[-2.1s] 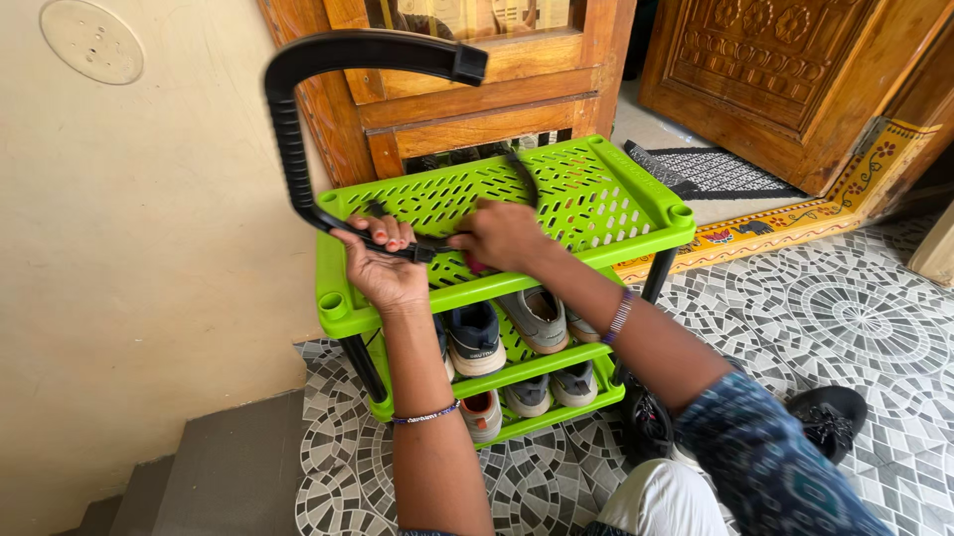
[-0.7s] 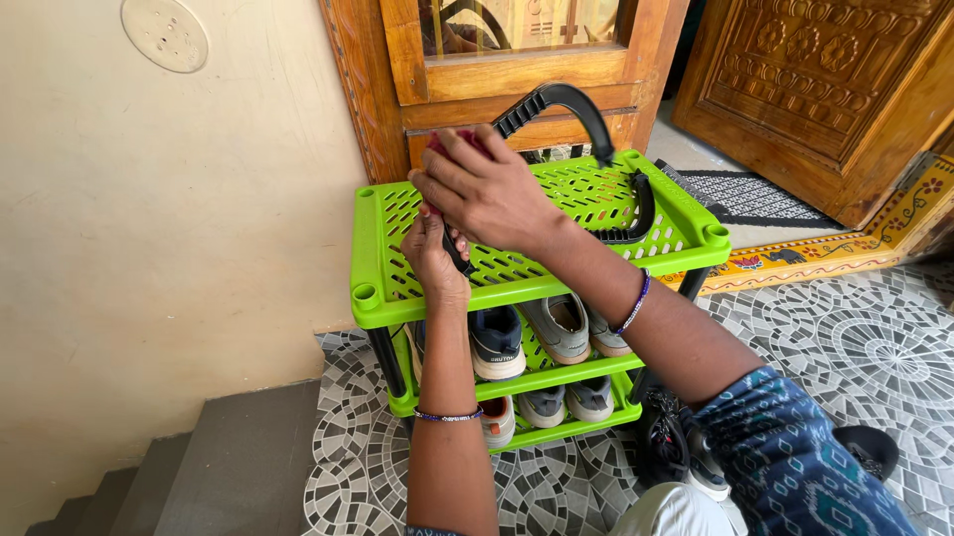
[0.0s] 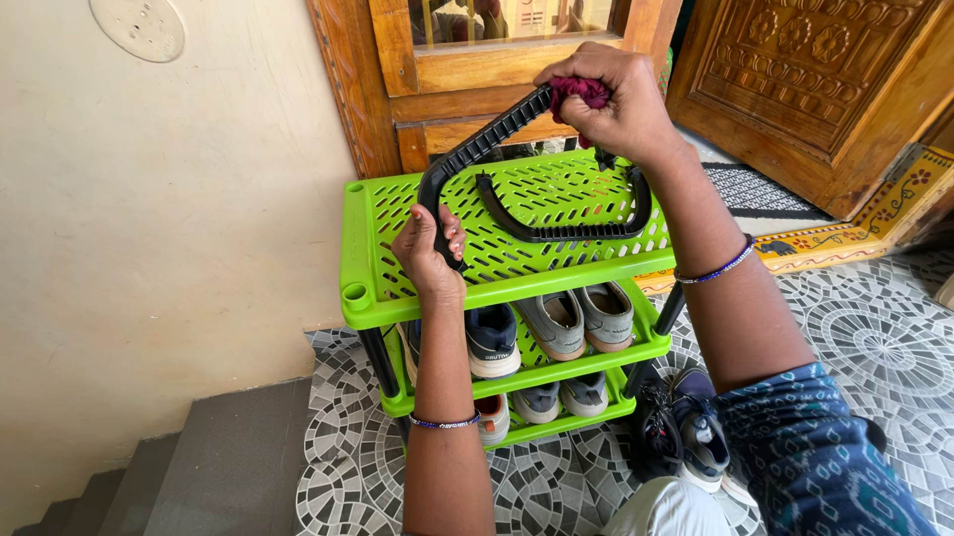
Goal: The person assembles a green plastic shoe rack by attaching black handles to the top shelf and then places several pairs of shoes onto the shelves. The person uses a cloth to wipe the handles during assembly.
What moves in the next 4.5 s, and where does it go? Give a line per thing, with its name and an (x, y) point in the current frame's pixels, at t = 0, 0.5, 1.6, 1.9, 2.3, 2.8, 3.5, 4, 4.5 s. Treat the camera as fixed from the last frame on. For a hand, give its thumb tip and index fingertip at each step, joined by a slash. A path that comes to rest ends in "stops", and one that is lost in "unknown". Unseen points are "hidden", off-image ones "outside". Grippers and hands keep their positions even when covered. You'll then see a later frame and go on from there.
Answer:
black U-shaped plastic handle: (489, 137) (448, 136) (363, 176) (365, 173) (396, 137) (408, 123) (411, 142) (409, 151) (367, 133)
maroon cloth: (578, 98) (599, 131) (489, 274) (541, 285) (538, 291) (535, 310) (408, 144) (476, 97) (501, 101)
left hand: (410, 207)/(445, 223) (382, 210)/(416, 223) (367, 232)/(396, 180) (352, 206)/(409, 165) (403, 149)/(417, 165) (366, 159)/(386, 165) (328, 185)/(383, 226) (335, 183)/(380, 230) (291, 199)/(349, 229)
right hand: (573, 100)/(546, 82) (587, 133)/(578, 121) (484, 302)/(467, 270) (549, 298)/(529, 277) (547, 302)/(528, 284) (528, 343)/(519, 303) (407, 162)/(388, 132) (475, 107)/(451, 90) (492, 108)/(476, 89)

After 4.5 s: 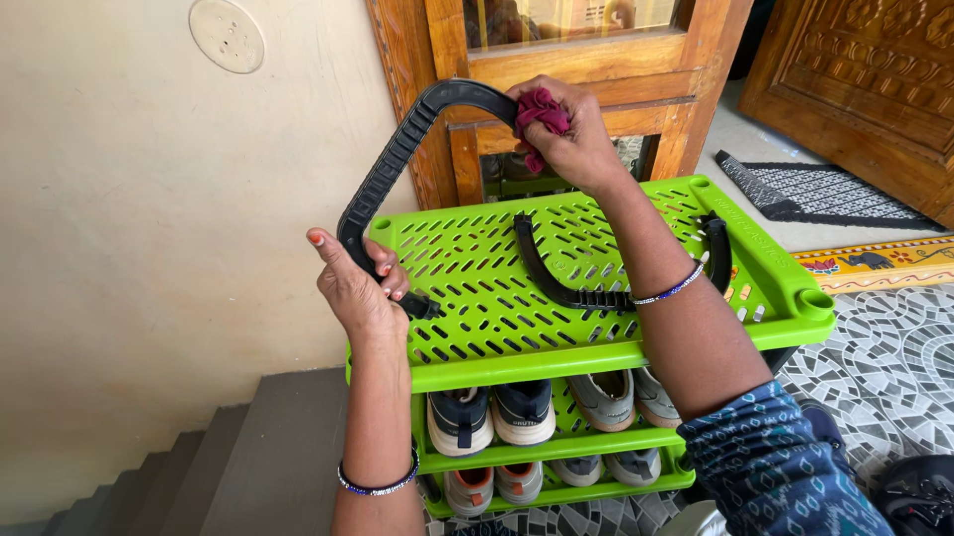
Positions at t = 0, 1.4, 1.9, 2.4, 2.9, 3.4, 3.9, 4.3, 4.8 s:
black U-shaped plastic handle: (391, 161) (399, 159) (316, 165) (213, 203) (218, 194) (299, 169) (377, 162) (260, 178) (252, 152)
maroon cloth: (541, 119) (403, 294) (413, 303) (409, 282) (410, 293) (493, 162) (563, 113) (516, 154) (450, 272)
left hand: (308, 235)/(370, 263) (355, 233)/(396, 208) (306, 243)/(324, 208) (252, 279)/(252, 240) (255, 282)/(266, 231) (286, 255)/(325, 257) (333, 245)/(367, 212) (264, 271)/(284, 217) (224, 248)/(267, 274)
right hand: (531, 127)/(513, 107) (403, 283)/(378, 265) (420, 306)/(389, 297) (393, 281)/(375, 267) (408, 299)/(388, 275) (489, 149)/(472, 124) (568, 81)/(551, 100) (517, 132)/(492, 154) (449, 263)/(433, 232)

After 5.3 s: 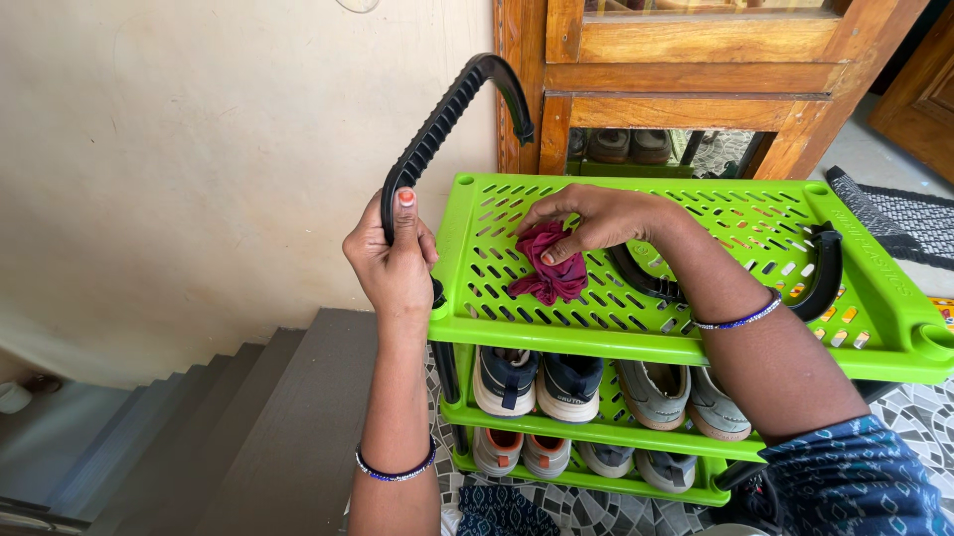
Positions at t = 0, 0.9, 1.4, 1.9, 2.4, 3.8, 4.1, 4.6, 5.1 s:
maroon cloth: (550, 264) (521, 287) stops
left hand: (406, 187)/(425, 199) (430, 183)/(431, 177) (436, 201)/(437, 180) (439, 199)/(446, 189) (443, 212)/(446, 191) (446, 230)/(453, 224) (445, 249)/(439, 218) (456, 247)/(457, 253) (439, 243)/(443, 254)
right hand: (549, 269)/(518, 237) (514, 191)/(515, 134) (457, 173)/(452, 147) (464, 180)/(463, 154) (466, 181)/(467, 156) (434, 128)/(438, 145) (428, 129)/(432, 148) (427, 132)/(448, 150) (424, 130)/(437, 149)

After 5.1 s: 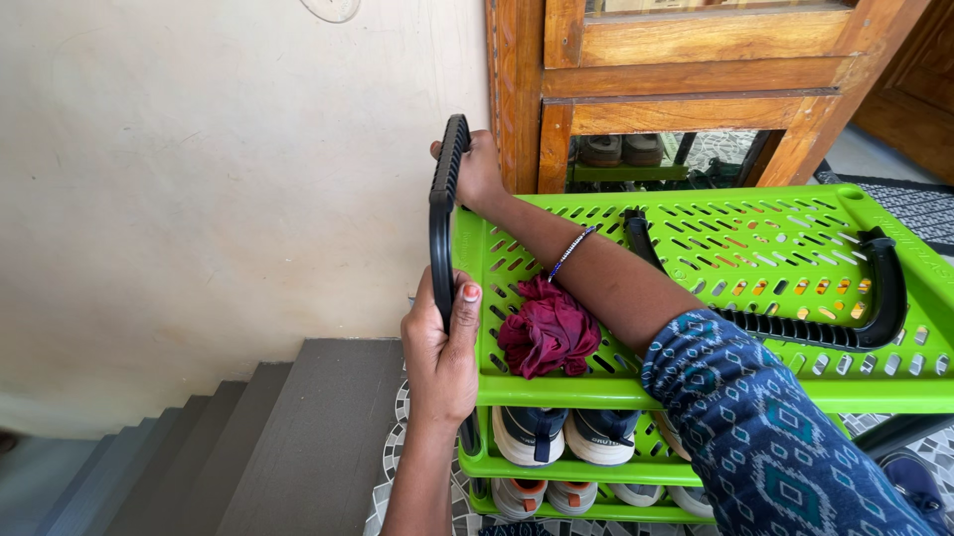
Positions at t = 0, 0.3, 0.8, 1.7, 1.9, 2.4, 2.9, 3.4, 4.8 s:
black U-shaped plastic handle: (447, 161) (444, 155) (450, 179) (514, 163) (499, 208) (505, 197) (487, 161) (461, 177) (469, 176)
left hand: (472, 283)/(474, 293) (468, 279)/(470, 290) (477, 277)/(484, 285) (470, 283)/(476, 290) (477, 289)/(479, 305) (426, 281)/(458, 271) (492, 173)/(492, 170) (493, 173)/(492, 178) (454, 223)/(451, 208)
right hand: (431, 145)/(446, 165) (427, 137)/(439, 156) (499, 154)/(437, 137) (287, 289)/(204, 143) (267, 138)/outside (335, 236)/(355, 216) (367, 127)/(339, 164) outside (507, 148)/(521, 159)

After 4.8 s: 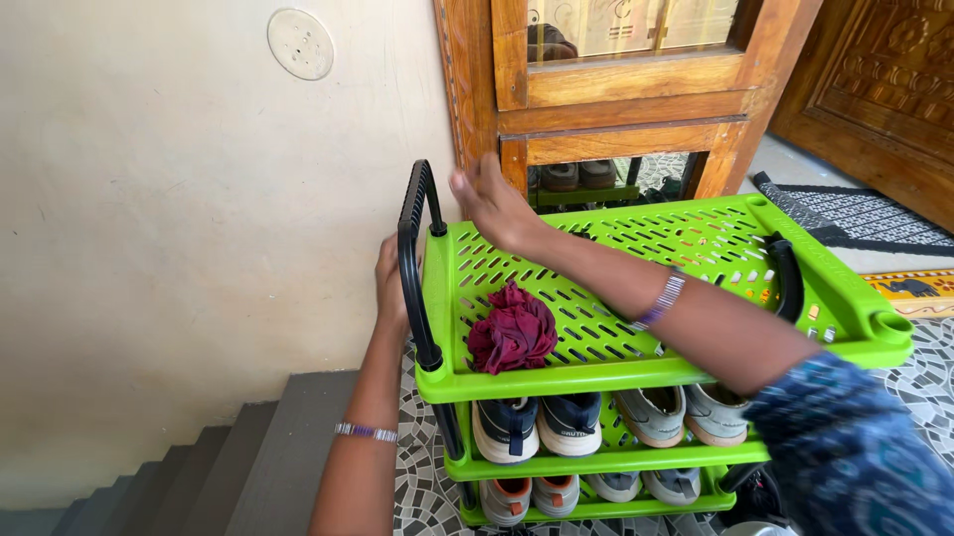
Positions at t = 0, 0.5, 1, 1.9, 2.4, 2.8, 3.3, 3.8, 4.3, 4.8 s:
black U-shaped plastic handle: (708, 325) (708, 325) (708, 325) (708, 325) (708, 325) (708, 325) (606, 276) (615, 273) (616, 235) (633, 210)
maroon cloth: (511, 329) hidden hidden hidden (544, 201) (702, 168) (651, 226) (633, 324) (768, 206) (601, 207)
left hand: (420, 244)/(416, 231) (541, 308)/(532, 309) (524, 307)/(489, 279) (542, 309)/(497, 278) (532, 328)/(508, 281) (651, 339)/(673, 312) (537, 310)/(539, 285) (545, 304)/(547, 284) (568, 247)/(555, 233) (560, 206)/(557, 192)
right hand: (455, 175)/(471, 184) (505, 381)/(495, 356) (484, 330)/(458, 281) (511, 328)/(477, 293) (540, 201)/(535, 183) (701, 164)/(710, 146) (626, 260)/(616, 220) (657, 337)/(595, 311) (778, 190)/(761, 165) (586, 226)/(583, 176)

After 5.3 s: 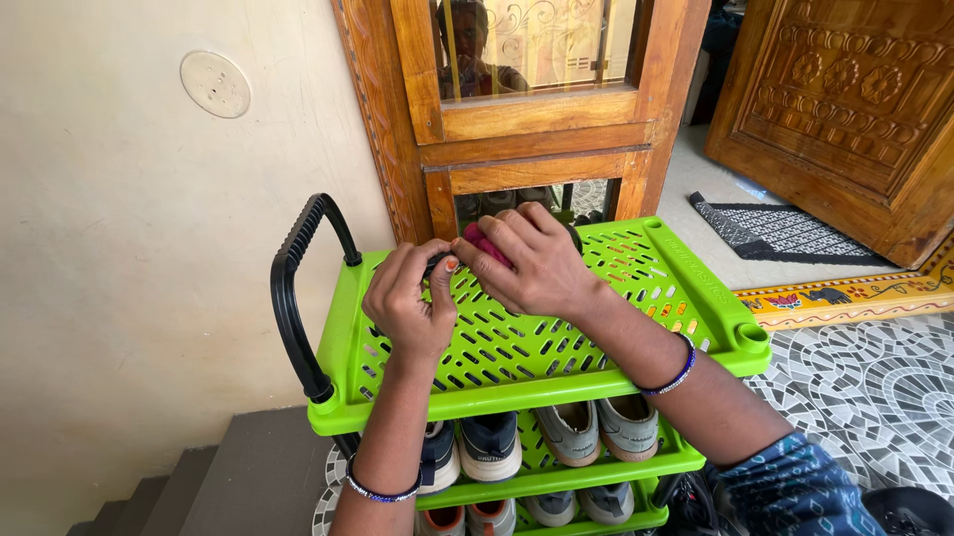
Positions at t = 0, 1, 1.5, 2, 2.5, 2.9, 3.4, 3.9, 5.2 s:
black U-shaped plastic handle: (477, 250) (464, 230) (432, 225) (462, 194) (466, 192) (471, 199) (419, 202) (448, 207) (324, 219)
maroon cloth: (484, 243) (580, 202) (592, 193) (600, 170) (476, 270) (479, 277) (474, 307) (475, 292) (485, 283)
left hand: (453, 248)/(446, 246) (410, 251)/(410, 245) (382, 252)/(382, 245) (415, 245)/(431, 235) (434, 248)/(443, 230) (453, 251)/(449, 221) (420, 243)/(435, 237) (447, 253)/(457, 248) (356, 272)/(366, 252)
right hand: (478, 268)/(458, 242) (560, 194)/(558, 171) (582, 186)/(572, 161) (602, 164)/(600, 143) (453, 277)/(467, 236) (453, 282)/(454, 227) (465, 326)/(436, 233) (454, 309)/(455, 238) (487, 263)/(453, 267)

